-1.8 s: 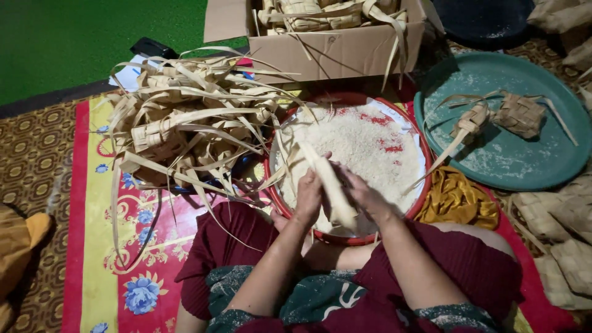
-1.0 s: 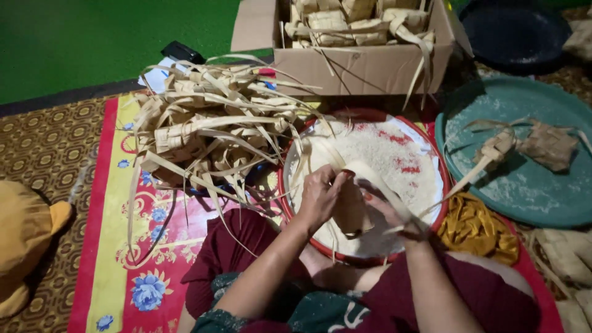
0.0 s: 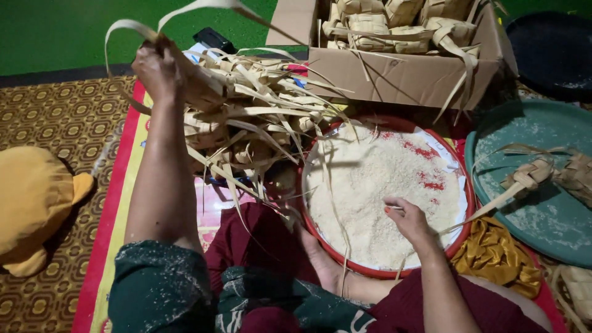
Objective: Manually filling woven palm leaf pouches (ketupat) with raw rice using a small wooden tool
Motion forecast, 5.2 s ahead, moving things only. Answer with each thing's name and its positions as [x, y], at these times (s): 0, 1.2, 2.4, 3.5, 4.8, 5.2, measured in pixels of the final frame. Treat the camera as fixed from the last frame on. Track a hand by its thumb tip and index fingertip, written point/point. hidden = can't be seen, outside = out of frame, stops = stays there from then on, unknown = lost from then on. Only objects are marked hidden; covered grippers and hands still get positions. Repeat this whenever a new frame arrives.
woven palm pouch with long wide leaf tails: [192, 83] [192, 130] hidden hidden [180, 114] [180, 114]
woven palm pouch with short thin tails: hidden hidden [368, 25] outside [435, 118] [402, 219]
left hand: [163, 35]/[170, 48] [190, 113]/[183, 106] [403, 213]/[415, 195] [324, 7]/outside [414, 144]/[392, 110] [407, 249]/[384, 191]
right hand: [388, 212]/[385, 200] [385, 213]/[385, 202] outside [511, 201]/[501, 189] [472, 181]/[474, 158] [420, 218]/[424, 193]

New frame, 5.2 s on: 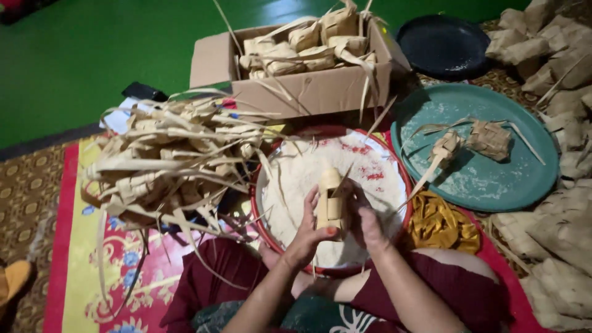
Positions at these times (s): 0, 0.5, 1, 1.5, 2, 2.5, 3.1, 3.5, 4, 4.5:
woven palm pouch with short thin tails: [331, 205] [320, 218] [310, 215] [311, 217] [316, 220] [318, 226] [320, 226] [321, 231] [284, 207] [228, 191]
left hand: [338, 228]/[314, 187] [335, 242]/[306, 191] [303, 205]/[302, 191] [326, 227]/[305, 199] [329, 234]/[319, 197] [328, 240]/[327, 206] [333, 242]/[326, 204] [331, 252]/[329, 206] [302, 232]/[280, 181] [258, 207]/[213, 175]
right hand: [351, 202]/[350, 180] [323, 203]/[325, 186] [318, 227]/[308, 225] [322, 203]/[316, 194] [324, 201]/[324, 194] [327, 194]/[325, 186] [332, 221]/[322, 206] [329, 205]/[325, 203] [316, 186]/[308, 177] [289, 266]/[281, 255]

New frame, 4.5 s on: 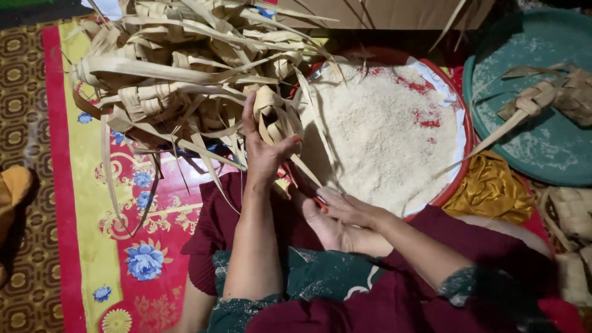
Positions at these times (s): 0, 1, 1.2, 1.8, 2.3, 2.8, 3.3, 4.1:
woven palm pouch with short thin tails: [275, 118] [263, 118] [265, 117] [270, 120] [277, 118] [278, 117] [286, 115] [307, 123]
heap of raw white rice: [375, 137] [383, 139] [382, 132] [389, 131] [395, 131] [403, 132] [390, 128] [393, 129]
left hand: [304, 141]/[252, 92] [296, 134]/[238, 94] [297, 133]/[240, 91] [299, 138]/[249, 94] [302, 137]/[261, 92] [305, 136]/[263, 90] [308, 137]/[270, 88] [329, 147]/[296, 94]
right hand: [328, 209]/[317, 195] [315, 134]/[313, 134] [329, 137]/[338, 129] [302, 98]/[304, 88] [339, 128]/[357, 110] [333, 106]/[337, 95] [338, 217]/[337, 204] [385, 205]/[377, 209]

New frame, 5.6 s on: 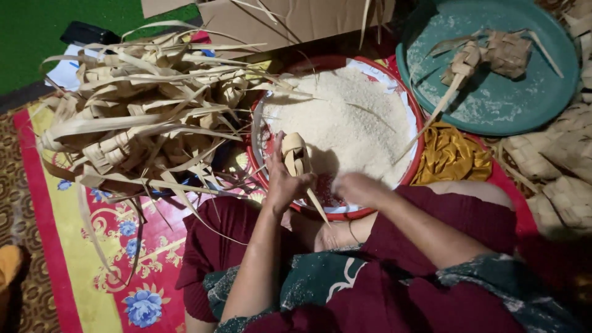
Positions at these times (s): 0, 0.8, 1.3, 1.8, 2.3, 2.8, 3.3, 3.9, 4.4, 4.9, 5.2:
woven palm pouch with short thin tails: [296, 155] [312, 162] [309, 158] [310, 162] [308, 162] stops
heap of raw white rice: [344, 128] [336, 120] [336, 120] [336, 120] [322, 126] [316, 130] [330, 122] [312, 128] [319, 126] [325, 123] [312, 126]
left hand: [317, 178]/[282, 131] [332, 187]/[302, 142] [334, 177]/[316, 140] [332, 175]/[310, 134] [333, 177]/[310, 135] [331, 174]/[307, 134] [329, 180]/[302, 135] [329, 180]/[309, 137] stops
right hand: [342, 196]/[345, 195] [316, 164]/[308, 145] [317, 146]/[316, 143] [373, 124]/[380, 140] [353, 93]/[347, 94] [357, 82]/[338, 88] [361, 145]/[355, 152] [354, 81]/[341, 93] [371, 96]/[358, 109] [356, 116]/[344, 117] [349, 85]/[335, 94]

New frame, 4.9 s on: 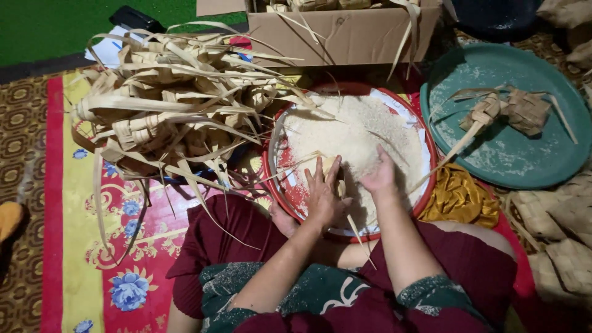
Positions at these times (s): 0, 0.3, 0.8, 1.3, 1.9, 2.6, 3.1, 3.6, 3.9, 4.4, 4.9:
right hand: [384, 147]/[370, 147] [389, 118]/[375, 124] [386, 122]/[369, 129] [377, 151]/[372, 162] [379, 120]/[367, 132] [399, 149]/[410, 145] [375, 149]/[382, 140] [373, 141]/[372, 127] [373, 114]/[369, 104] [353, 106]/[349, 100] [336, 111]/[329, 111]

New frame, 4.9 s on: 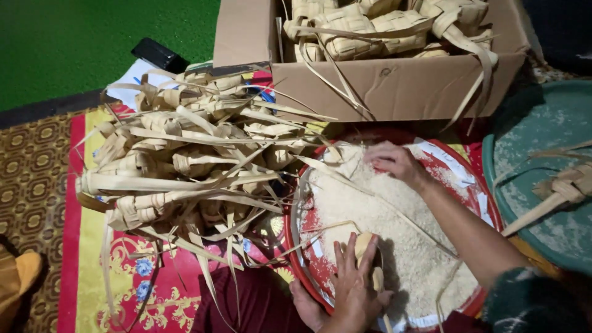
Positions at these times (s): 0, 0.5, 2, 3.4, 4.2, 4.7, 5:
small woven palm pouch with one long tail: [572, 185] [572, 185] [572, 185] [582, 181] outside stops
heap of raw white rice: [388, 222] [389, 232] [394, 223] [402, 228] [407, 221] stops
left hand: [399, 297]/[377, 238] [389, 300]/[379, 238] [396, 292]/[379, 234] [394, 288]/[379, 231] [397, 285]/[382, 229] [399, 289]/[386, 231] [398, 291]/[383, 233]
right hand: [373, 164]/[364, 161] [358, 189]/[358, 195] [404, 239]/[403, 233] [503, 252]/[500, 247] [452, 226]/[469, 216] [438, 241]/[454, 236] [473, 228]/[489, 222]

